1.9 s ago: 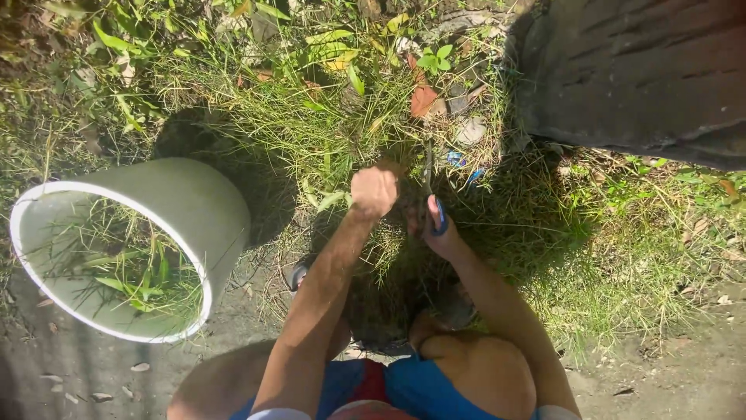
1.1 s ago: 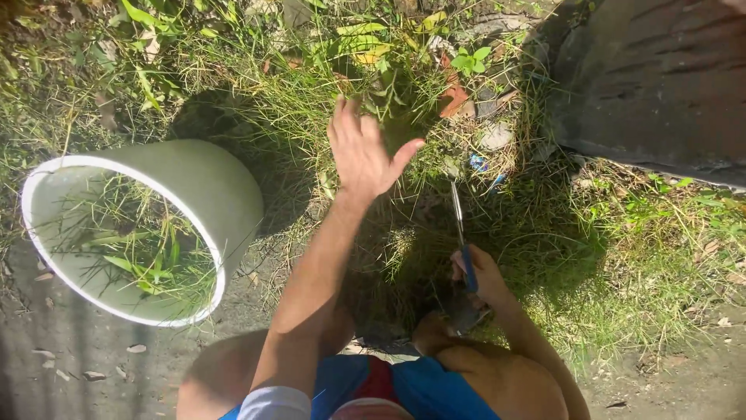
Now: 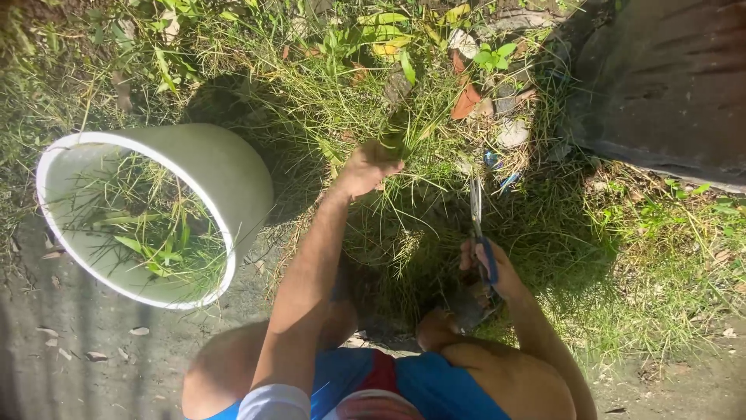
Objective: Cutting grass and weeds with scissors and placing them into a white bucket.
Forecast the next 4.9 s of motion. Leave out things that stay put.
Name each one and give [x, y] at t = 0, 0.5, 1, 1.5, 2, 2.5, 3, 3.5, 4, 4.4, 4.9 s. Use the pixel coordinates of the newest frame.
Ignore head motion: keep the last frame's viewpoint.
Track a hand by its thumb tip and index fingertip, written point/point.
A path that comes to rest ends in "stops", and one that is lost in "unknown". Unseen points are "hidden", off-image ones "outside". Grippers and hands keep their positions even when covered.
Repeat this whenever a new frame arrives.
blue-handled scissors: [479, 231] [482, 231] [506, 227] [424, 213] [487, 220] [505, 246] [440, 190] [423, 175] [443, 159] [418, 183] [415, 173]
handful of grass and leafy weeds: [399, 152] [386, 149] [413, 144] [52, 282] [26, 321] hidden hidden hidden hidden hidden hidden
bunch of grass with broad leaves: hidden hidden hidden hidden hidden [435, 116] [411, 124] [414, 126] [415, 131] [402, 116] [403, 121]
left hand: [400, 164]/[389, 162] [398, 173]/[379, 162] [395, 157]/[388, 164] [121, 241]/[117, 258] [213, 259]/[137, 215] [447, 141]/[444, 108] [398, 153]/[391, 150] [405, 157]/[410, 155] [412, 158]/[413, 153] [395, 145]/[408, 129] [393, 142]/[405, 135]
right hand: [479, 245]/[462, 247] [481, 247]/[464, 247] [503, 247]/[486, 246] [429, 238]/[423, 233] [486, 245]/[465, 239] [507, 255]/[485, 257] [443, 196]/[429, 215] [420, 177]/[403, 188] [441, 157]/[431, 167] [430, 191]/[402, 208] [425, 179]/[392, 195]

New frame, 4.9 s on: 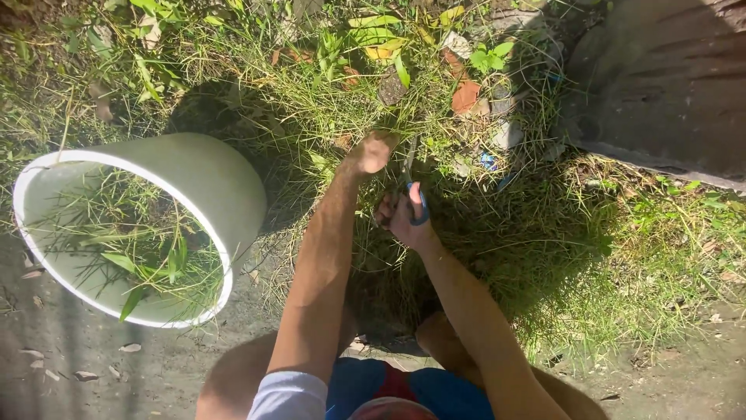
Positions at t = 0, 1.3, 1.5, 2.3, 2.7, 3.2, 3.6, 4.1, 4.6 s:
blue-handled scissors: [409, 178] [402, 180] [402, 169] [511, 250] [519, 263] [472, 241] [434, 207] [426, 213] [510, 225]
bunch of grass with broad leaves: [396, 126] [390, 123] [387, 126] [427, 240] [423, 262] [391, 182] [389, 196] [391, 198] [408, 177]
left hand: [386, 147]/[398, 140] [381, 146]/[389, 132] [380, 146]/[389, 138] [425, 261]/[417, 264] [403, 266]/[393, 261] [370, 188]/[386, 179] [368, 196]/[361, 175] [368, 200]/[361, 196] [375, 177]/[369, 169]
right hand: [420, 184]/[387, 201] [410, 187]/[386, 201] [407, 169]/[390, 184] [521, 262]/[509, 280] [520, 281]/[502, 279] [473, 271]/[493, 266] [445, 236]/[472, 217] [447, 218]/[454, 208] [506, 258]/[546, 247]

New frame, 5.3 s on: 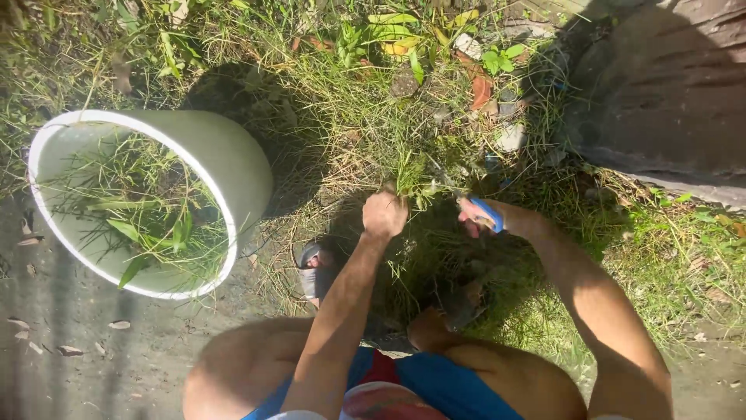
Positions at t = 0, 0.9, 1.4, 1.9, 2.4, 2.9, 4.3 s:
blue-handled scissors: [464, 199] [480, 227] [494, 242] [456, 242] [433, 233] [445, 240] [449, 211]
bunch of grass with broad leaves: [411, 181] [435, 224] [409, 160] [398, 164] [348, 149] [333, 152] [354, 202]
left hand: [403, 192]/[392, 189] [421, 237]/[419, 235] [407, 182]/[379, 175] [364, 187]/[363, 191] [351, 166]/[344, 175] [346, 165]/[346, 181] [343, 197]/[350, 199]
right hand: [467, 200]/[459, 219] [485, 236]/[488, 252] [512, 254]/[485, 267] [463, 254]/[454, 266] [449, 235]/[420, 260] [457, 246]/[436, 268] [446, 223]/[458, 231]

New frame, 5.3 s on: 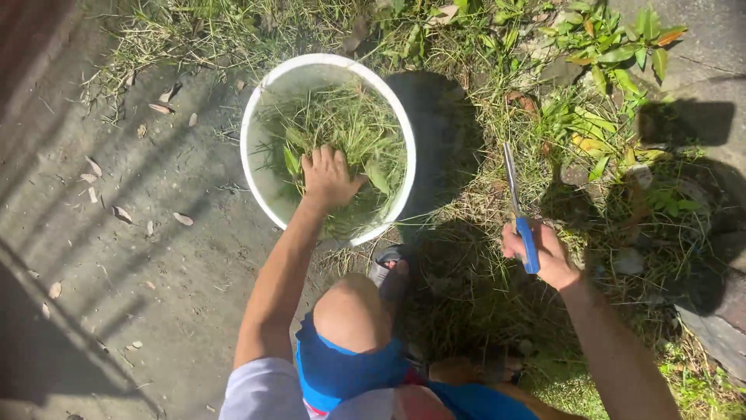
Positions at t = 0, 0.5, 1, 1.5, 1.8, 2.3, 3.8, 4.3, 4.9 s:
blue-handled scissors: [518, 212] [607, 335] outside outside [544, 418] [549, 388] [529, 381] [549, 383] [563, 344]
bunch of thin grass blades: hidden hidden hidden [553, 377] [554, 358] [563, 352] [566, 294] [597, 309] [567, 300]
left hand: [366, 167]/[338, 145] [356, 178]/[346, 153] [558, 202]/[583, 143] [522, 394]/[540, 408] [542, 339]/[550, 336] [545, 340]/[540, 340] [558, 292]/[537, 279] [591, 319]/[594, 328] [553, 295]/[540, 288]
right hand: [514, 238]/[507, 236] [596, 356]/[595, 360] outside outside outside [530, 403]/[549, 419] [530, 387]/[515, 381] [550, 390]/[526, 380] [568, 357]/[540, 323]

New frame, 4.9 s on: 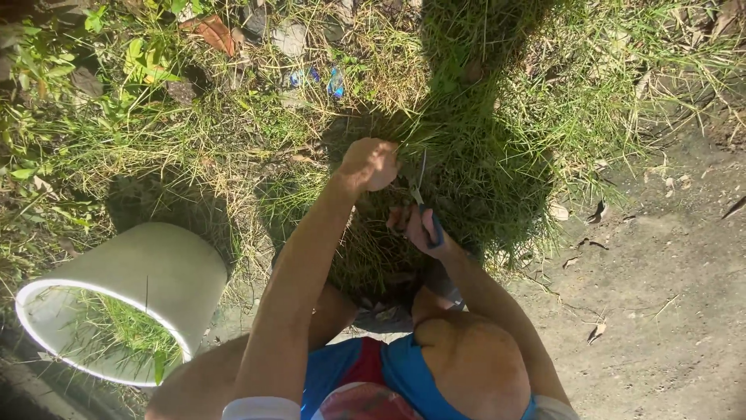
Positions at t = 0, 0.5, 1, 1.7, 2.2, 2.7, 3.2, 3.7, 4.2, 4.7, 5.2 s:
blue-handled scissors: [420, 202] [410, 207] [419, 203] [424, 188] [433, 172] [417, 235] [395, 207] [402, 209] [399, 213] [390, 199] [398, 184]
bunch of thin grass blades: [408, 146] [406, 148] [407, 146] [395, 157] [381, 164] [362, 142] [361, 143] [342, 139] [353, 164] [363, 158] [361, 162]
left hand: [392, 161]/[384, 167] [395, 161]/[386, 163] [395, 162]/[386, 169] [396, 158]/[399, 164] [382, 166]/[389, 174] [359, 159]/[351, 179] [362, 160]/[362, 176] [341, 150]/[332, 157] [343, 177]/[337, 176] [354, 174]/[347, 177] [356, 175]/[352, 172]
right hand: [428, 210]/[391, 211] [432, 218]/[385, 221] [426, 211]/[413, 221] [426, 189]/[415, 202] [428, 180]/[425, 195] [435, 247]/[401, 254] [406, 207]/[378, 225] [408, 215]/[403, 230] [409, 218]/[395, 239] [399, 203]/[378, 219] [404, 191]/[386, 206]

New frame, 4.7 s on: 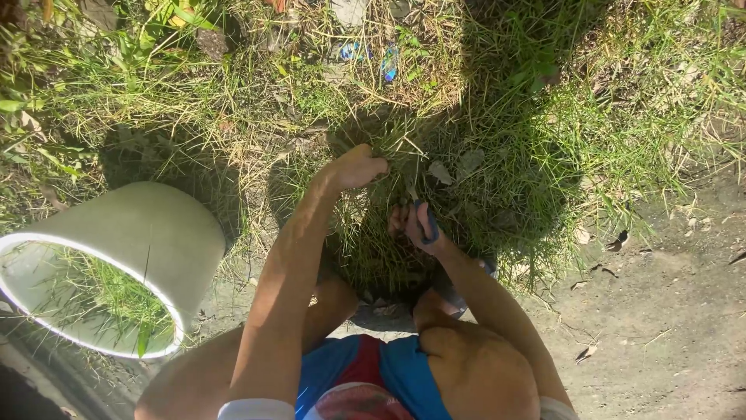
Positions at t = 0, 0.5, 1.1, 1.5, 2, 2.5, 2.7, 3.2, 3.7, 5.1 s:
blue-handled scissors: [415, 198] [426, 185] [435, 168] [437, 189] [406, 197] [414, 189] [422, 214] [432, 163] [513, 270] [550, 254]
bunch of thin grass blades: [394, 152] [390, 155] [390, 163] [380, 159] [381, 159] [379, 160] [381, 165] [380, 163] [432, 202] hidden
left hand: [383, 168]/[372, 168] [384, 169]/[376, 163] [390, 179]/[381, 172] [380, 171]/[373, 171] [375, 165]/[379, 163] [373, 171]/[371, 166] [377, 178]/[374, 176] [375, 187]/[374, 180] [402, 206]/[401, 198] [470, 257]/[487, 246]
right hand: [425, 205]/[399, 217] [433, 193]/[409, 205] [440, 168]/[423, 186] [440, 194]/[421, 212] [415, 206]/[382, 207] [413, 193]/[401, 210] [432, 226]/[403, 231] [428, 169]/[418, 188] [501, 282]/[490, 278] [537, 273]/[570, 276]

